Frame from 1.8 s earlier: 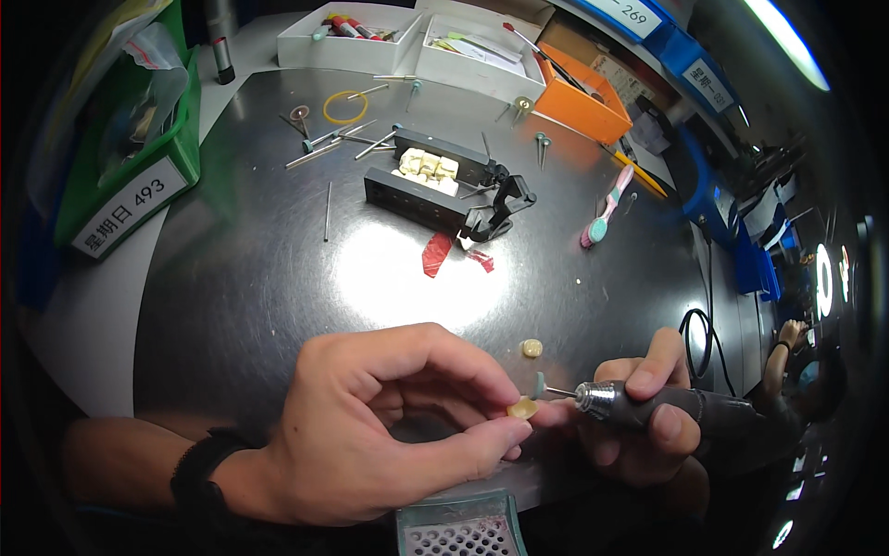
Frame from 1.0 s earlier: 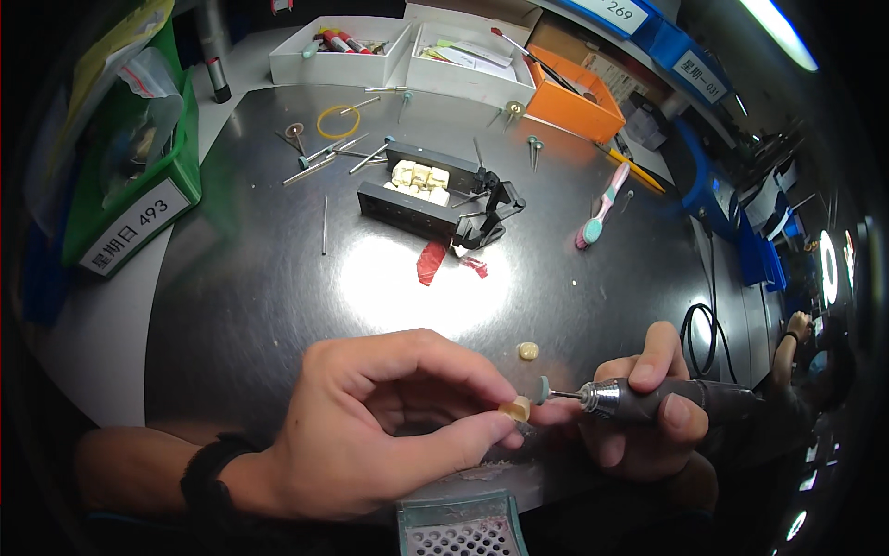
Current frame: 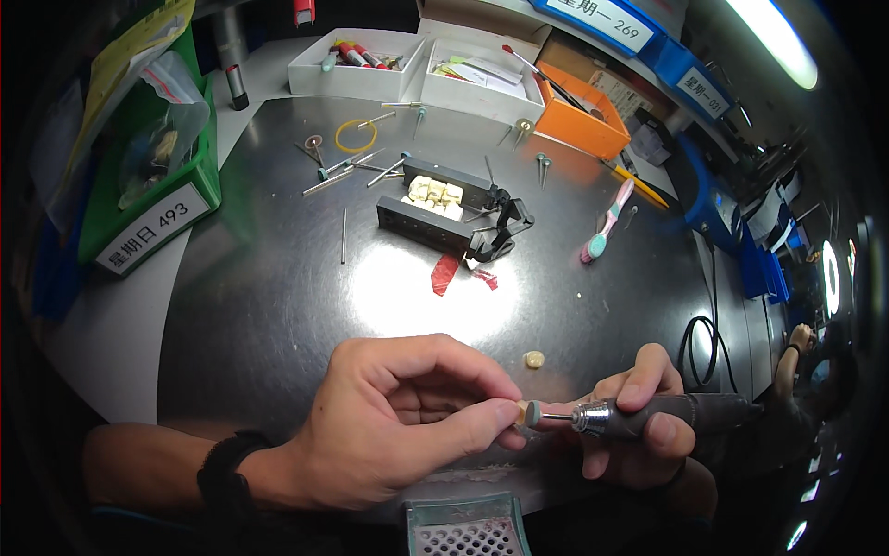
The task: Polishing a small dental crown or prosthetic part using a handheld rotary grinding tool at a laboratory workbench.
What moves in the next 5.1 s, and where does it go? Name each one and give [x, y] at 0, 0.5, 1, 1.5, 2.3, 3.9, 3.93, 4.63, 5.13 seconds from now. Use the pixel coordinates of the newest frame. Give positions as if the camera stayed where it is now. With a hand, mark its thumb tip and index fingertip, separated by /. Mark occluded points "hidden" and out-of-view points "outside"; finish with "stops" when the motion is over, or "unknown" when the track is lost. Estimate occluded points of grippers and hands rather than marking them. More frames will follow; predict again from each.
left hand: [499, 421]/[511, 395] [501, 419]/[510, 398] [503, 419]/[512, 398] [504, 419]/[513, 397] [513, 406]/[534, 382] [496, 414]/[502, 393] [496, 414]/[502, 393] [506, 414]/[530, 394] [500, 422]/[521, 398]
right hand: [661, 424]/[626, 394] [664, 421]/[630, 392] [666, 417]/[633, 395] [657, 416]/[625, 400] [668, 414]/[639, 370] [663, 413]/[627, 381] [664, 413]/[627, 381] [655, 428]/[622, 394] [668, 421]/[630, 396]

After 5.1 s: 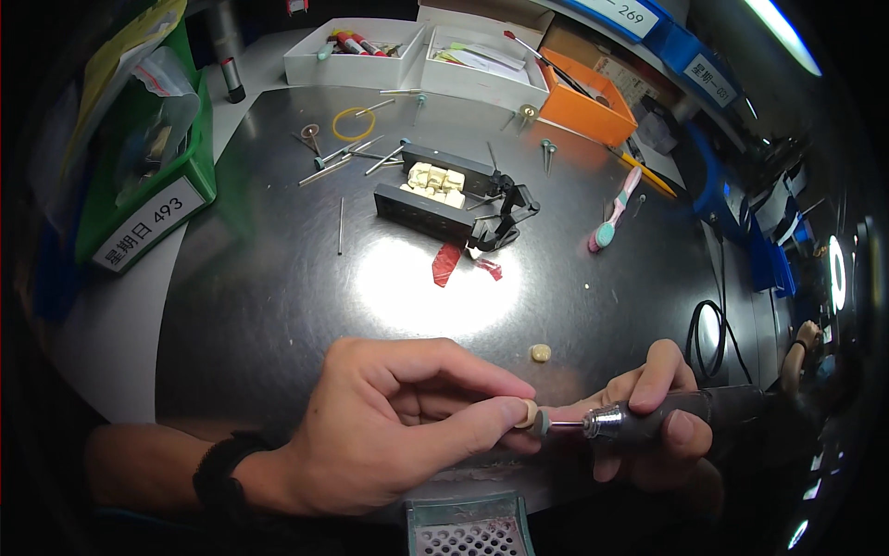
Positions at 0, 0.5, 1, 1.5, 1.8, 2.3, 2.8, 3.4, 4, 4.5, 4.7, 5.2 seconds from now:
dark handheld rotary grinder: [660, 414] [655, 415] [663, 407] [659, 412] [658, 405] [664, 408] [659, 418] [659, 412] [655, 407] [657, 423] [665, 419] [651, 431]
left hand: [501, 420]/[524, 396] [509, 417]/[523, 400] [509, 420]/[526, 403] [508, 420]/[524, 407] [505, 423]/[521, 402] [507, 419]/[529, 399] [507, 427]/[538, 383] [508, 433]/[526, 390] [514, 443]/[529, 390] [507, 420]/[540, 381] [500, 401]/[525, 379] [501, 411]/[523, 391]
right hand: [677, 421]/[638, 394] [666, 423]/[632, 392] [684, 409]/[641, 384] [672, 418]/[635, 392] [678, 409]/[644, 384] [683, 416]/[646, 385] [673, 437]/[643, 388] [682, 423]/[650, 383] [681, 418]/[648, 375] [696, 448]/[647, 391] [711, 431]/[656, 387] [656, 442]/[635, 399]

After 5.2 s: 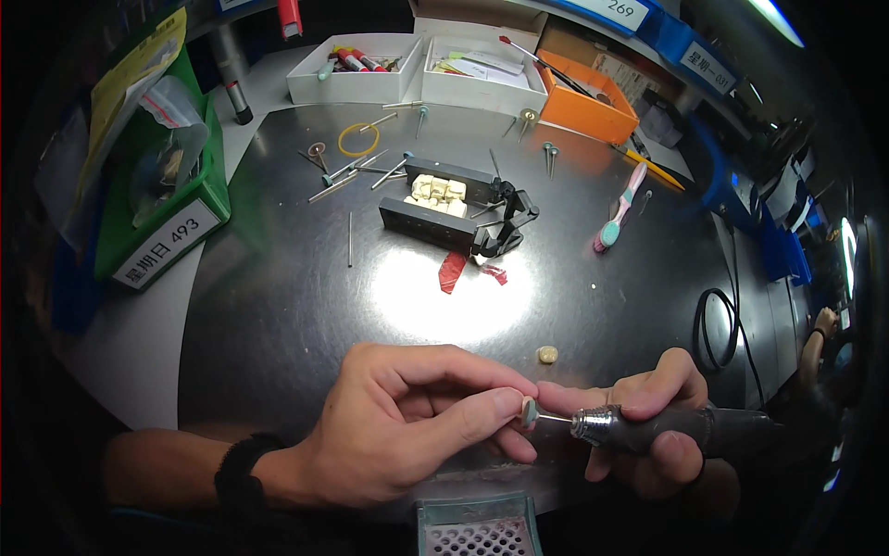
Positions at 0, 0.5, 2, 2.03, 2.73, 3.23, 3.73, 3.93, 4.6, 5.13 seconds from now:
dark handheld rotary grinder: [656, 428] [659, 420] [656, 413] [653, 410] [650, 398] [646, 403] [647, 400] [653, 403] [660, 415] [660, 412]
left hand: [505, 410]/[528, 391] [505, 410]/[529, 395] [512, 418]/[534, 371] [511, 419]/[531, 369] [510, 429]/[521, 372] [506, 425]/[514, 377] [503, 428]/[513, 376] [502, 433]/[516, 378] [512, 420]/[541, 374] [512, 416]/[539, 370]
right hand: [661, 439]/[639, 396] [666, 431]/[650, 389] [684, 452]/[658, 378] [679, 453]/[657, 379] [693, 412]/[638, 366] [667, 416]/[632, 372] [668, 410]/[628, 370] [683, 407]/[639, 374] [673, 429]/[644, 388] [666, 429]/[643, 387]

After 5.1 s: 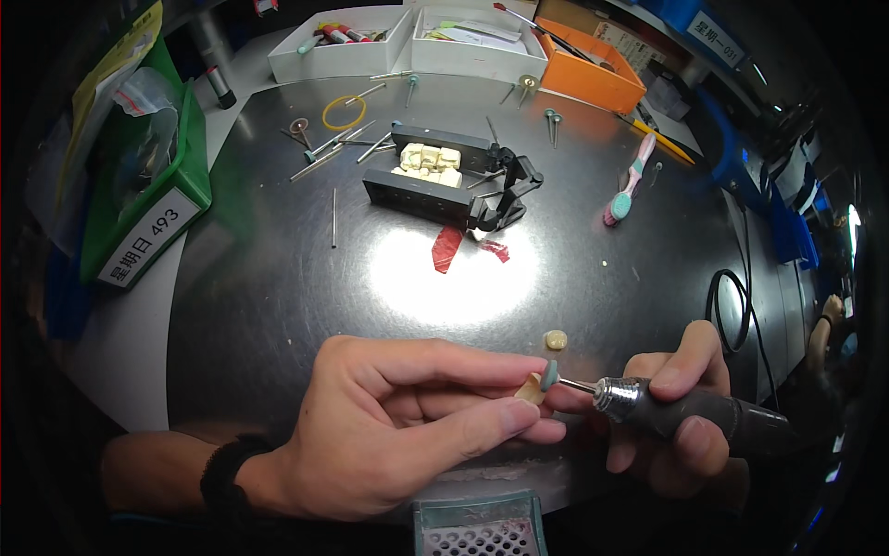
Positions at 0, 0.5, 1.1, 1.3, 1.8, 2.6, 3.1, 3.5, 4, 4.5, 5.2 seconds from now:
ivory dental crown: [531, 391] [528, 387] [524, 393] [530, 397] [531, 401] [533, 402] [537, 406] [538, 406] [544, 407] [539, 410] [538, 413]
dark handheld rotary grinder: [675, 410] [674, 396] [680, 406] [680, 408] [677, 413] [681, 401] [687, 391] [680, 384] [689, 383] stops
left hand: [510, 416]/[541, 362] [509, 411]/[543, 361] [502, 412]/[528, 368] [508, 412]/[545, 373] [509, 418]/[548, 380] [510, 418]/[546, 376] [519, 422]/[561, 378] [513, 422]/[555, 380] [517, 422]/[563, 382] [517, 423]/[557, 387] [521, 430]/[556, 398]
right hand: [682, 431]/[657, 381] [701, 413]/[661, 361] [701, 422]/[661, 377] [699, 422]/[664, 380] [694, 419]/[655, 390] [705, 400]/[655, 374] [716, 374]/[666, 369] [714, 373]/[667, 364] [724, 376]/[672, 358] [721, 375]/[672, 362] [726, 375]/[680, 372]

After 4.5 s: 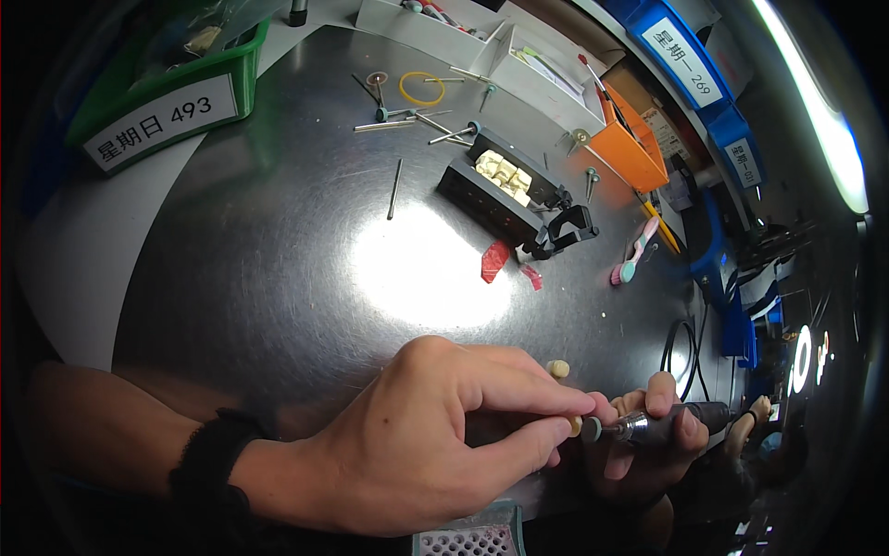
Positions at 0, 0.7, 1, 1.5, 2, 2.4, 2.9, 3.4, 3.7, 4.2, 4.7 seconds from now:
ivory dental crown: [574, 425] [573, 428] [571, 425] [570, 429] [571, 429] [574, 427] [576, 428] [566, 422] [565, 417] [559, 415] [557, 416]
dark handheld rotary grinder: [667, 424] [670, 426] [667, 427] [665, 427] [665, 430] [669, 427] [677, 436] [670, 441] [670, 444] [668, 445] [665, 455]
left hand: [552, 435]/[591, 408] [558, 441]/[589, 417] [556, 436]/[585, 411] [547, 443]/[584, 420] [553, 442]/[587, 418] [558, 442]/[588, 413] [565, 439]/[592, 410] [557, 437]/[572, 402] [539, 436]/[565, 395] [541, 436]/[571, 391] [551, 432]/[588, 401]
right hand: [691, 424]/[660, 406] [695, 423]/[668, 414] [690, 422]/[667, 409] [684, 423]/[656, 410] [683, 431]/[659, 417] [689, 425]/[665, 408] [699, 439]/[675, 421] [688, 455]/[659, 409] [692, 457]/[660, 410] [686, 465]/[656, 414] [675, 486]/[653, 421]

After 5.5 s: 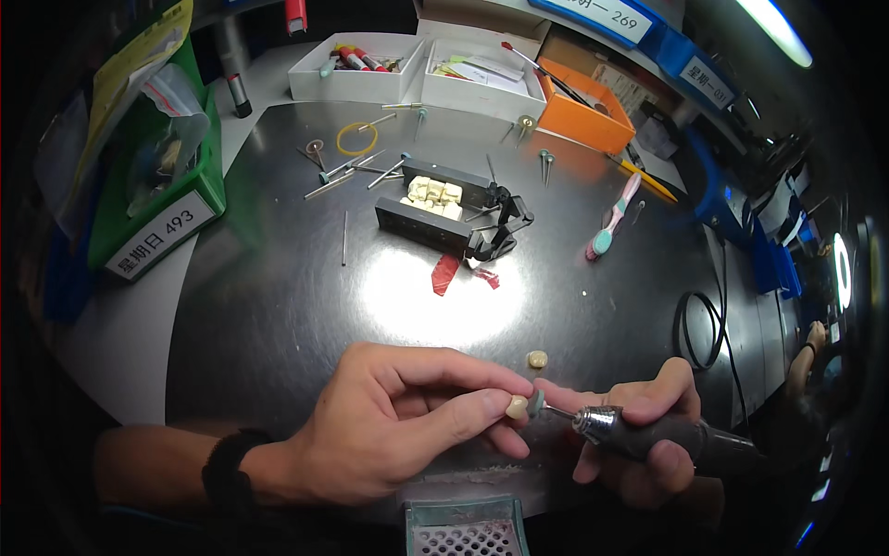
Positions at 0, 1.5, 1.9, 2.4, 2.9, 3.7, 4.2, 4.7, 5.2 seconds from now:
dark handheld rotary grinder: [653, 436] [634, 444] [630, 449] [630, 447] [639, 447] [636, 447] [640, 450] [647, 445] [649, 436]
right hand: [667, 449]/[639, 406] [641, 460]/[622, 414] [633, 479]/[615, 419] [629, 477]/[614, 416] [640, 475]/[614, 420] [632, 476]/[623, 417] [629, 479]/[613, 425] [651, 475]/[624, 427] [654, 469]/[629, 419]

